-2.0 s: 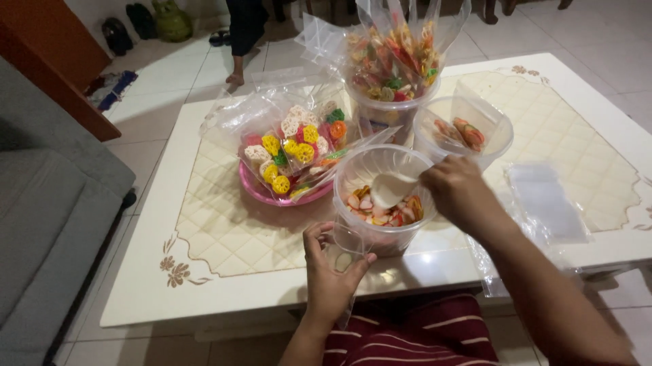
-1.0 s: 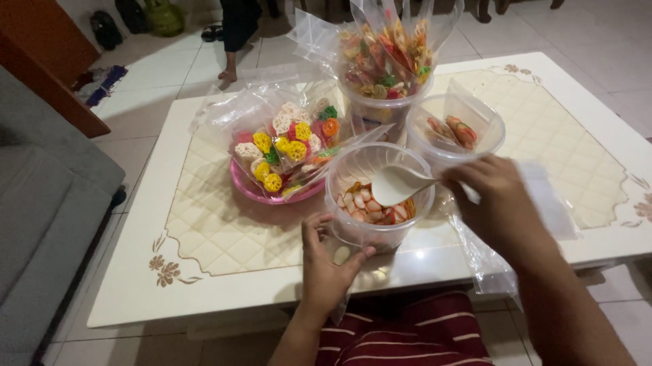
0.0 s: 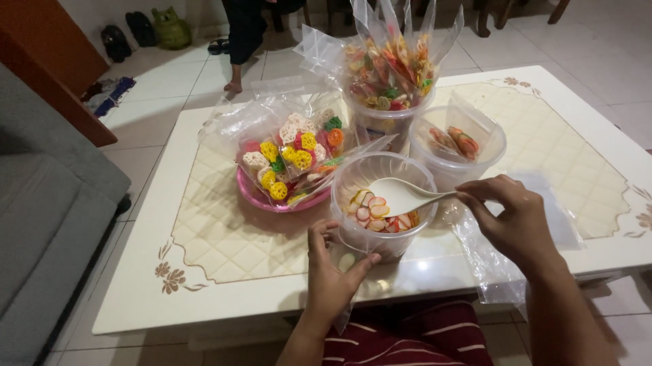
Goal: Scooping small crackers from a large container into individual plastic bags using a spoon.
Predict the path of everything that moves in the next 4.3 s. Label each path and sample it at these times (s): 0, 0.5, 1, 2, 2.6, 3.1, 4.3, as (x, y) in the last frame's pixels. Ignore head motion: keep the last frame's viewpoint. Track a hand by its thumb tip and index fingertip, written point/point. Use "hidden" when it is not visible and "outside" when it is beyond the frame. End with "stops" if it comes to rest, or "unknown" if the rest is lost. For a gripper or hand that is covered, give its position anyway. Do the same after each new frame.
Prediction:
right hand: (459, 199)/(460, 191) (472, 191)/(470, 181) (470, 190)/(472, 193) (453, 200)/(456, 195) (473, 200)/(478, 193) (440, 193)/(438, 187) (457, 198)/(459, 193)

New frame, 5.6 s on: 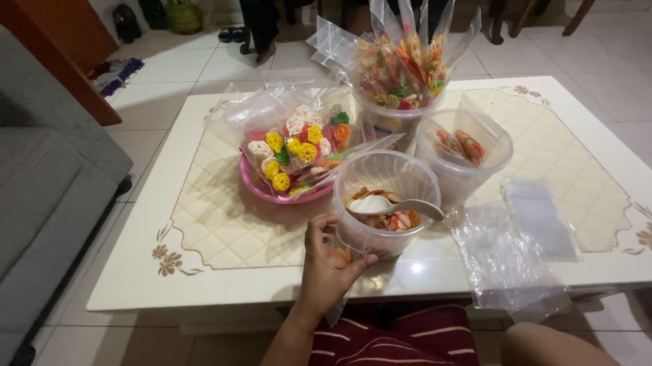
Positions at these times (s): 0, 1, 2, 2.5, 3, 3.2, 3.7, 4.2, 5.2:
white plastic spoon: (387, 207) (387, 207) (387, 207) (387, 207) (380, 205) (395, 194) (379, 201) (384, 189) (391, 183)
left hand: (373, 258)/(337, 220) (370, 257)/(337, 221) (365, 257)/(330, 219) (363, 254)/(327, 220) (362, 254)/(328, 219) (362, 255)/(327, 220) (361, 253)/(326, 218) (365, 250)/(327, 216) (361, 246)/(324, 215)

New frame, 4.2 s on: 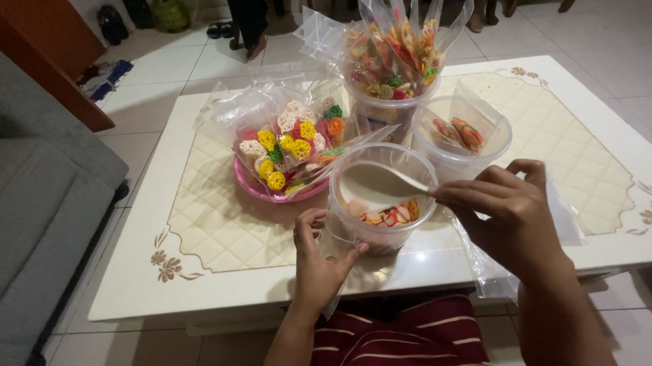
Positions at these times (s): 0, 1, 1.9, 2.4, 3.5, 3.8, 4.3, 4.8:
white plastic spoon: (381, 184) (388, 178) (382, 189) (400, 188) (372, 195) (375, 194) (397, 181) (386, 188)
right hand: (443, 196)/(435, 195) (437, 187)/(433, 178) (416, 191)/(410, 186) (460, 199)/(454, 185) (407, 180)/(394, 186) (413, 194)/(407, 192) (452, 192)/(449, 186) (447, 195)/(441, 199)

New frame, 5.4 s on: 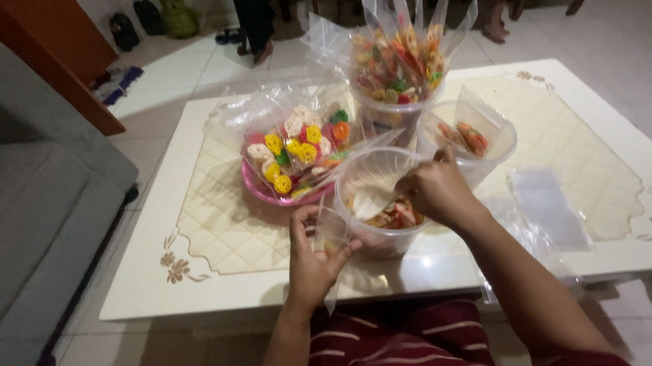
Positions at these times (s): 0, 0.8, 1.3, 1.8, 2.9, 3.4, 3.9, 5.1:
white plastic spoon: (375, 200) (395, 191) (388, 190) (375, 211) (383, 191) (377, 192) (377, 192) (383, 207)
small clear plastic bag: (332, 242) (349, 248) (349, 248) (330, 248) (323, 257) (325, 259) (326, 255) (343, 271)
left hand: (361, 245)/(318, 212) (374, 248)/(337, 217) (374, 249)/(337, 217) (340, 250)/(323, 202) (330, 273)/(319, 219) (335, 274)/(322, 223) (343, 262)/(320, 222) (303, 262)/(333, 210)
right hand: (406, 191)/(402, 195) (451, 200)/(446, 197) (446, 203)/(439, 200) (400, 230)/(391, 216) (422, 191)/(408, 189) (404, 189)/(398, 196) (428, 191)/(415, 184) (387, 280)/(379, 235)

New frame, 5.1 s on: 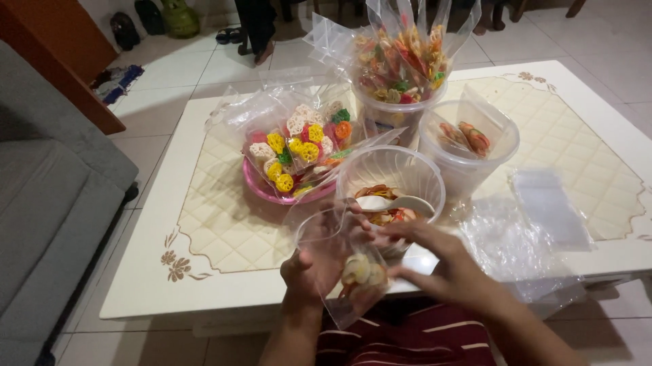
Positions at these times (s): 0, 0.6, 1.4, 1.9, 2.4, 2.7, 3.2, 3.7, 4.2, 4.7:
white plastic spoon: (389, 204) (389, 204) (389, 204) (389, 204) (389, 204) (382, 203) (396, 184) (394, 184) (379, 205) (383, 201)
small clear plastic bag: (348, 268) (380, 238) (380, 251) (375, 253) (364, 294) (326, 266) (327, 256) (332, 263) stops
left hand: (308, 259)/(338, 207) (381, 262)/(372, 220) (387, 263)/(387, 235) (380, 255)/(383, 239) (338, 288)/(383, 234) (336, 260)/(341, 230) (351, 254)/(344, 224) stops
right hand: (391, 278)/(383, 233) (386, 267)/(378, 262) (397, 264)/(396, 260) (395, 266)/(391, 262) (380, 292)/(376, 288) (406, 226)/(407, 203) (421, 179)/(408, 180) (422, 179)/(410, 184) (413, 195)/(409, 193) (415, 190)/(408, 191)

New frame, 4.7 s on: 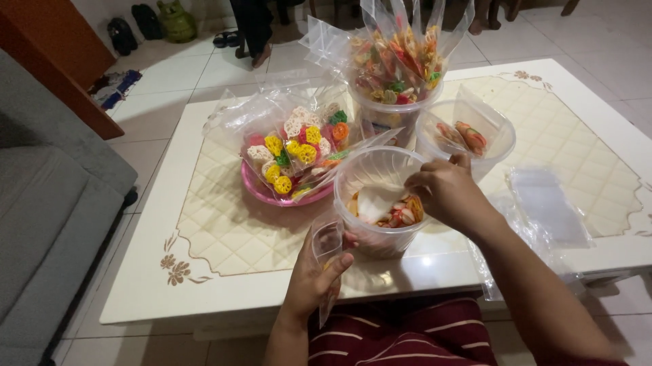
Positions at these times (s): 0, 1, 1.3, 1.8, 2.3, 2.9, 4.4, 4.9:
white plastic spoon: (381, 200) (391, 197) (399, 193) (413, 189) (418, 194) (421, 192) (395, 214) (397, 193)
small clear plastic bag: (328, 262) (328, 265) (338, 261) (346, 263) (345, 262) (347, 264) (363, 253) (353, 255)
left hand: (352, 256)/(344, 226) (352, 257)/(342, 228) (364, 258)/(354, 226) (371, 259)/(362, 227) (372, 258)/(362, 227) (374, 261)/(363, 226) (386, 261)/(343, 217) (385, 269)/(359, 223)
right hand: (413, 188)/(407, 190) (435, 193)/(428, 186) (450, 191)/(447, 184) (464, 193)/(463, 187) (469, 196)/(467, 189) (477, 195)/(474, 187) (463, 208)/(459, 214) (437, 192)/(431, 183)

